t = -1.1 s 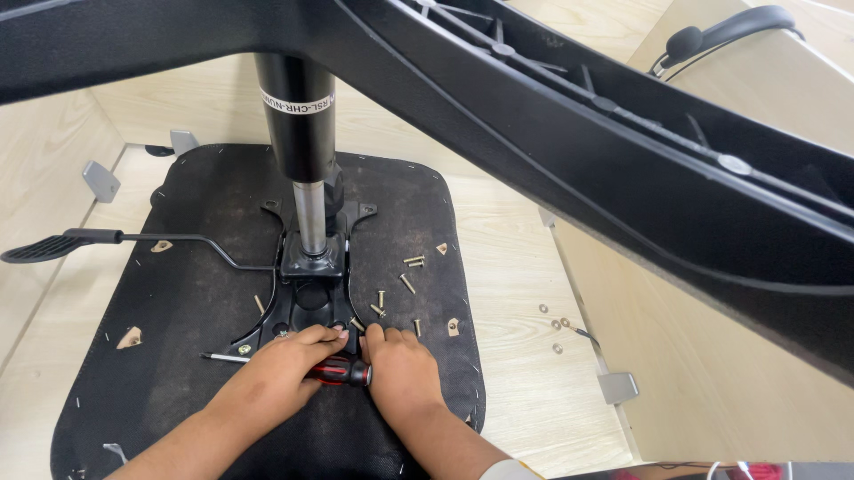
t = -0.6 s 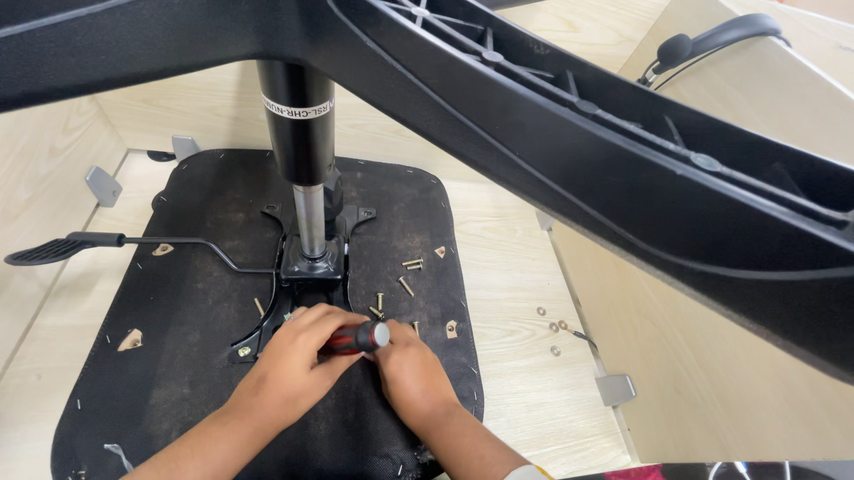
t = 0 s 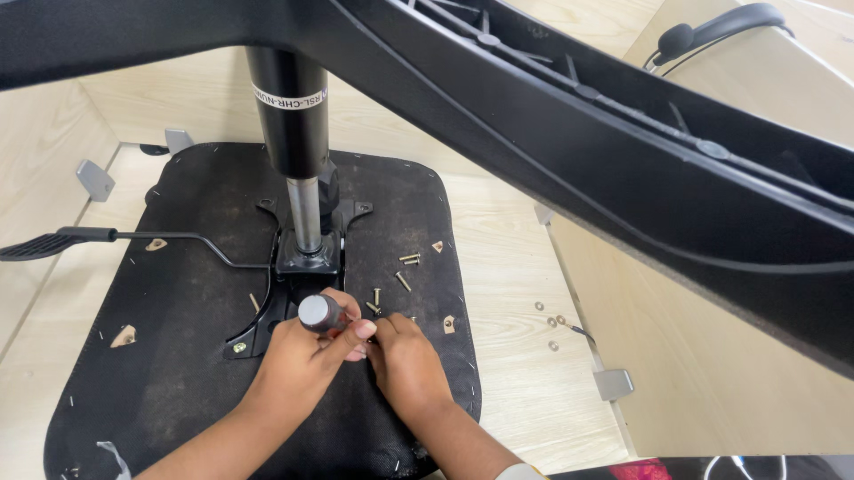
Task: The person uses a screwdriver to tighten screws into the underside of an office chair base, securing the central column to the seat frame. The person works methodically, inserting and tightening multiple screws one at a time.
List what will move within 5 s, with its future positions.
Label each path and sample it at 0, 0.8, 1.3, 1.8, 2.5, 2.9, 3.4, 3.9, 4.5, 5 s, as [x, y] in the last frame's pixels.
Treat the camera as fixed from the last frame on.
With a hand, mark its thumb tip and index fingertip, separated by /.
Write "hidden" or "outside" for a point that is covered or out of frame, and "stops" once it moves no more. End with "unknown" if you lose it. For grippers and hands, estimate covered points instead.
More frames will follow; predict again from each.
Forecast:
red and black screwdriver: [327, 321] [353, 319] [361, 296] [378, 298] [365, 307] [342, 295] [376, 294] [361, 306] [379, 317] [361, 314]
left hand: [372, 323]/[360, 324] [391, 323]/[360, 325] [384, 306]/[363, 274] [386, 313]/[388, 279] [400, 297]/[382, 318] [389, 310]/[360, 317] [402, 289]/[397, 291] [400, 302]/[371, 326] [414, 306]/[393, 293] [397, 302]/[385, 330]
right hand: [370, 347]/[376, 342] [369, 350]/[370, 336] [364, 347]/[366, 333] [365, 345]/[370, 332] [370, 341]/[372, 335] [351, 346]/[368, 340] [369, 337]/[373, 331] [362, 343]/[372, 331] [373, 339]/[373, 332] [366, 344]/[372, 327]

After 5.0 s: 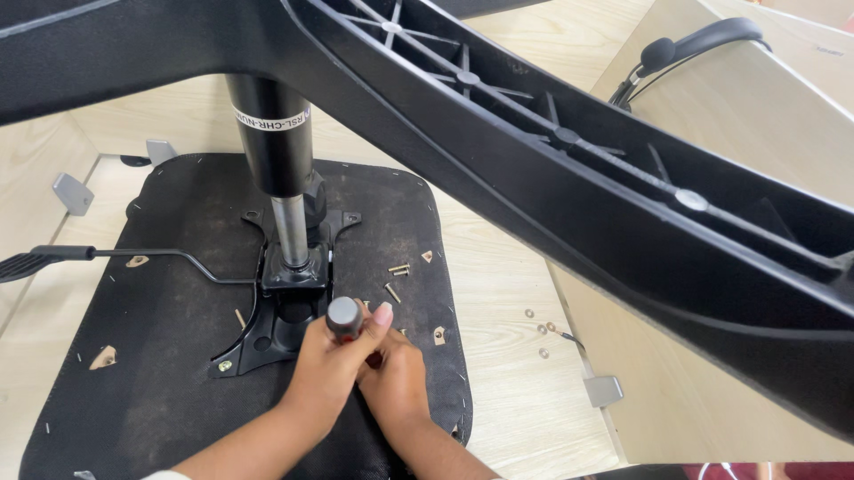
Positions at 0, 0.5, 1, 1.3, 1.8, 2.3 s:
red and black screwdriver: [347, 328] [328, 289] [364, 313] [376, 309] [369, 322] [374, 309]
left hand: [383, 315]/[372, 344] [374, 299]/[337, 317] [388, 317]/[374, 298] [393, 313]/[392, 308] [405, 315]/[384, 345] [407, 312]/[391, 326]

